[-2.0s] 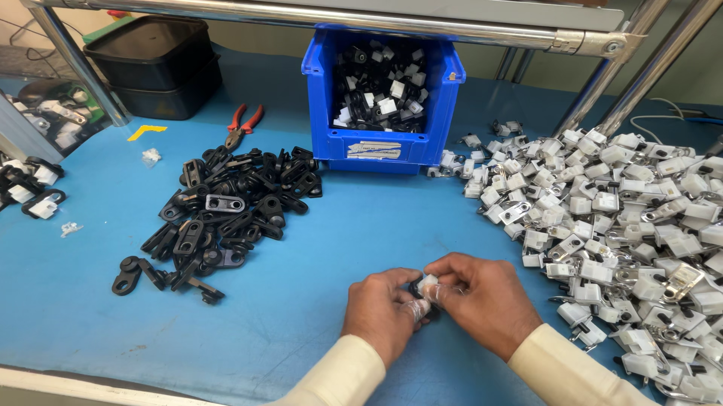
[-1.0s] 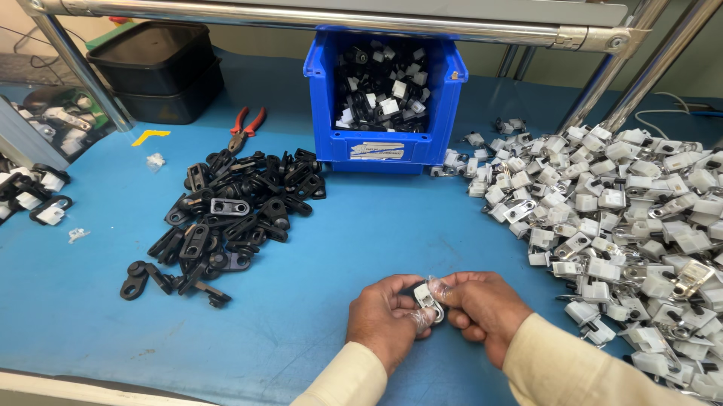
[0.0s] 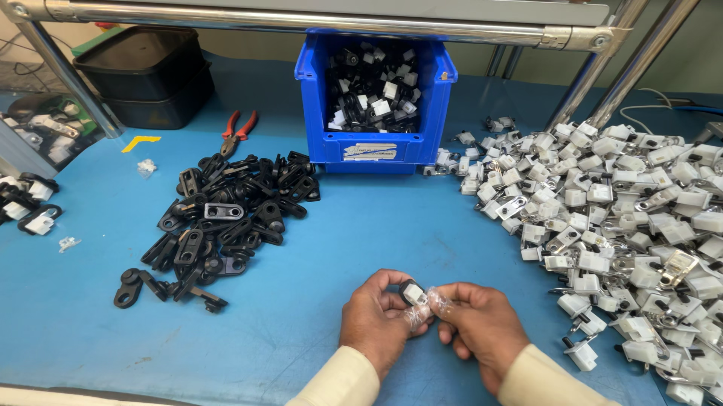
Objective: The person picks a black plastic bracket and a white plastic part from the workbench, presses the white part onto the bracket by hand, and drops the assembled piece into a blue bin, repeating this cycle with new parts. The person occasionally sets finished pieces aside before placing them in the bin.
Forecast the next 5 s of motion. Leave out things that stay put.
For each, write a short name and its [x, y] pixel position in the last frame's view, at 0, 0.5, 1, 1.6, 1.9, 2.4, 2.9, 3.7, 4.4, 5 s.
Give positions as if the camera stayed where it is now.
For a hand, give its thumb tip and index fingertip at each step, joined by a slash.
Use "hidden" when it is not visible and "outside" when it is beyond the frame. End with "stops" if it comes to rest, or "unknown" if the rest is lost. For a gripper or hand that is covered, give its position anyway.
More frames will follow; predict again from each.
black plastic bracket: [409, 290] [400, 285] [410, 296] [425, 288] [422, 284] [421, 280] [416, 275] [418, 277] [407, 278] [416, 277]
left hand: [422, 305]/[413, 284] [418, 294]/[403, 278] [418, 295]/[411, 284] [429, 296]/[424, 297] [425, 290]/[421, 301] [419, 282]/[421, 295] [427, 279]/[425, 288] [424, 289]/[428, 294] [415, 285]/[425, 296] [423, 289]/[429, 295]
right hand: [429, 295]/[424, 304] [427, 287]/[421, 293] [426, 277]/[427, 286] [434, 266]/[430, 279] [437, 266]/[432, 286] [436, 265]/[432, 285] [435, 271]/[426, 279] [437, 262]/[427, 282] [439, 344]/[421, 306] [447, 285]/[439, 292]

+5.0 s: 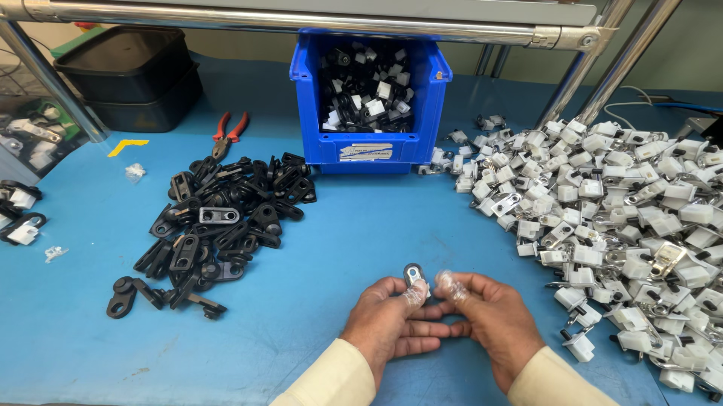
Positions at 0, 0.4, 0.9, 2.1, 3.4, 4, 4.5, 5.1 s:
black plastic bracket: [413, 275] [405, 276] [436, 288] hidden hidden hidden hidden hidden
white plastic part with metal tab: [418, 285] [414, 288] [435, 294] hidden hidden hidden hidden hidden
black plastic bracket: [219, 215] [219, 215] [219, 215] [222, 215] [381, 302] [414, 302] stops
white plastic part with metal tab: [581, 346] [581, 346] [581, 346] hidden [456, 297] [424, 285] [419, 288] [417, 283]
left hand: [421, 287]/[426, 293] [418, 287]/[418, 292] [430, 295]/[431, 302] [216, 223]/[202, 206] [376, 291]/[367, 286] [401, 298]/[390, 303] [398, 293]/[394, 299] [395, 279]/[397, 288]
right hand: [444, 283]/[436, 289] [435, 302]/[428, 296] [455, 286]/[443, 271] [537, 280]/[539, 266] [450, 299]/[458, 276] [426, 292]/[426, 269] [420, 299]/[421, 272] [420, 294]/[414, 275]

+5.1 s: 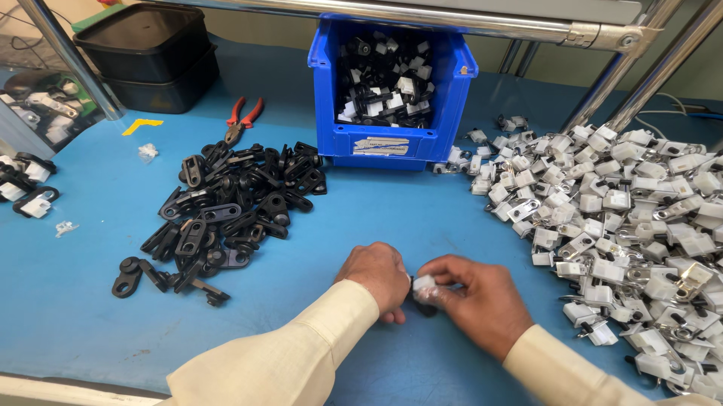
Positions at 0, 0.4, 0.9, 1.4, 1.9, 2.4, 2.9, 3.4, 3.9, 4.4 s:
black plastic bracket: [423, 302] [406, 294] [405, 298] [408, 286] [412, 298] [413, 293] [412, 299] [409, 269] [404, 268] [403, 284]
white plastic part with metal tab: [425, 285] [417, 290] [413, 295] [417, 280] [414, 279] [417, 278] [417, 281] [419, 259] [412, 261] [396, 271]
left hand: [401, 278]/[403, 288] [392, 300]/[389, 310] [386, 285]/[393, 300] [431, 297]/[404, 316] [401, 283]/[401, 294] [421, 290]/[405, 313] [395, 289]/[402, 299] [415, 276]/[412, 250] [422, 287]/[401, 251] [403, 286]/[396, 255]
right hand: [426, 296]/[421, 275] [421, 301]/[420, 272] [413, 303]/[409, 278] [422, 279]/[413, 271] [415, 279]/[407, 268] [429, 285]/[417, 260] [420, 284]/[414, 267] [427, 265]/[416, 241] [411, 257]/[415, 256] [413, 269]/[410, 286]

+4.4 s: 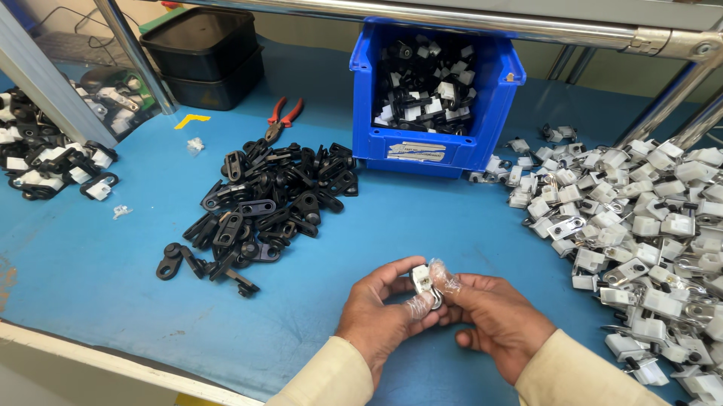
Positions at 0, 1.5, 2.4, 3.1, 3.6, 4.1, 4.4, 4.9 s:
black plastic bracket: [428, 293] [411, 275] [437, 290] [456, 292] [454, 282] [451, 280] [442, 285] [466, 313]
white plastic part with metal tab: [423, 280] [417, 276] [439, 295] [451, 299] [451, 287] [449, 287] [438, 291] [459, 313]
left hand: [428, 296]/[424, 263] [432, 290]/[414, 270] [445, 299]/[439, 288] [450, 296]/[443, 300] [450, 286]/[447, 296] [450, 283]/[445, 293] [437, 285]/[434, 296] [460, 307]/[453, 319]
right hand: [440, 279]/[436, 296] [447, 287]/[436, 292] [459, 272]/[453, 287] [477, 271]/[464, 287] [475, 280]/[461, 288] [469, 300]/[452, 291] [458, 339]/[445, 311] [487, 279]/[477, 294]

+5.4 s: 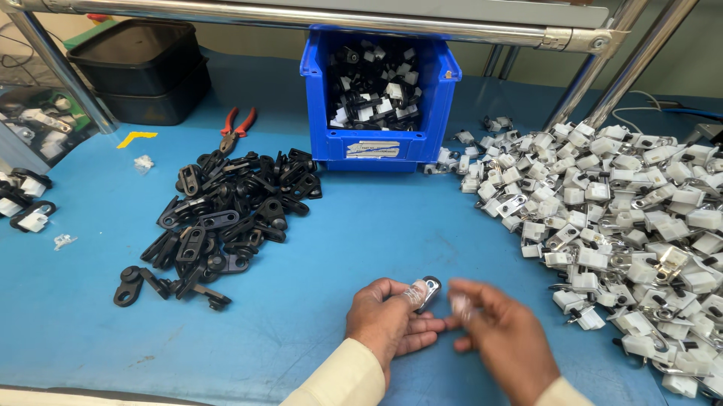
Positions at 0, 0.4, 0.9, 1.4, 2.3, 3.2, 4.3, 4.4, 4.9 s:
white plastic part with metal tab: [420, 291] [427, 288] [433, 283] [427, 282] hidden hidden hidden hidden hidden
black plastic bracket: [212, 297] [212, 297] [212, 297] [212, 297] [234, 287] [354, 294] [364, 300] [376, 297] [389, 300]
white plastic part with metal tab: hidden hidden hidden hidden hidden [475, 258] [418, 260] [415, 258] [394, 282]
left hand: [423, 287]/[419, 297] [427, 286]/[422, 290] [433, 299]/[415, 262] [405, 304]/[415, 273] [251, 297]/[251, 276] [362, 299]/[361, 268] [366, 290]/[352, 292] [376, 285]/[359, 288] [375, 297]/[369, 287]
right hand: [456, 307]/[450, 289] [454, 282]/[443, 283] [449, 287]/[441, 269] [446, 280]/[434, 275] [541, 254]/[550, 230] [482, 260]/[486, 246] [413, 263]/[416, 243] [412, 261]/[420, 243] [394, 288]/[397, 271]

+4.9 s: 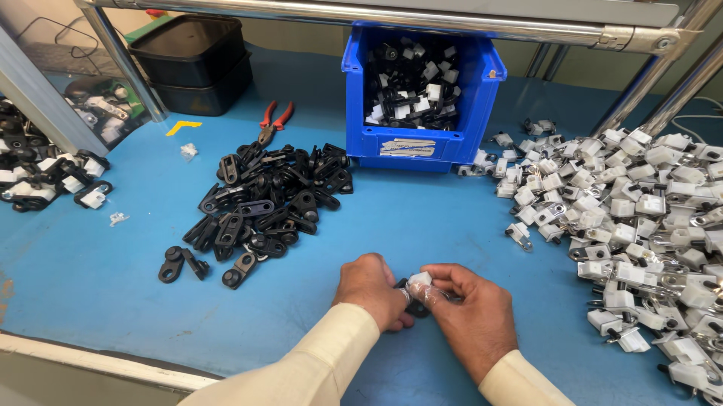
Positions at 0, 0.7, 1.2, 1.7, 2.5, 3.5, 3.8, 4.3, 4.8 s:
black plastic bracket: [413, 301] [403, 301] [403, 287] [407, 301] [414, 300] [410, 272] [415, 281] [409, 294] [414, 300]
white plastic part with metal tab: [419, 283] [406, 297] [414, 280] [409, 281] [415, 282] [420, 270] [424, 273] [404, 280] [408, 291]
left hand: [399, 296]/[394, 286] [388, 288]/[391, 297] [423, 299]/[392, 307] [390, 285]/[397, 287] [408, 289]/[406, 311] [414, 280]/[405, 258] [414, 290]/[413, 259] [408, 293]/[402, 270] [414, 304]/[410, 279]
right hand: [418, 289]/[423, 272] [409, 304]/[402, 278] [417, 282]/[410, 271] [413, 284]/[404, 268] [419, 285]/[405, 268] [427, 279]/[416, 257] [423, 272]/[421, 269] [430, 254]/[422, 278] [422, 288]/[420, 294]

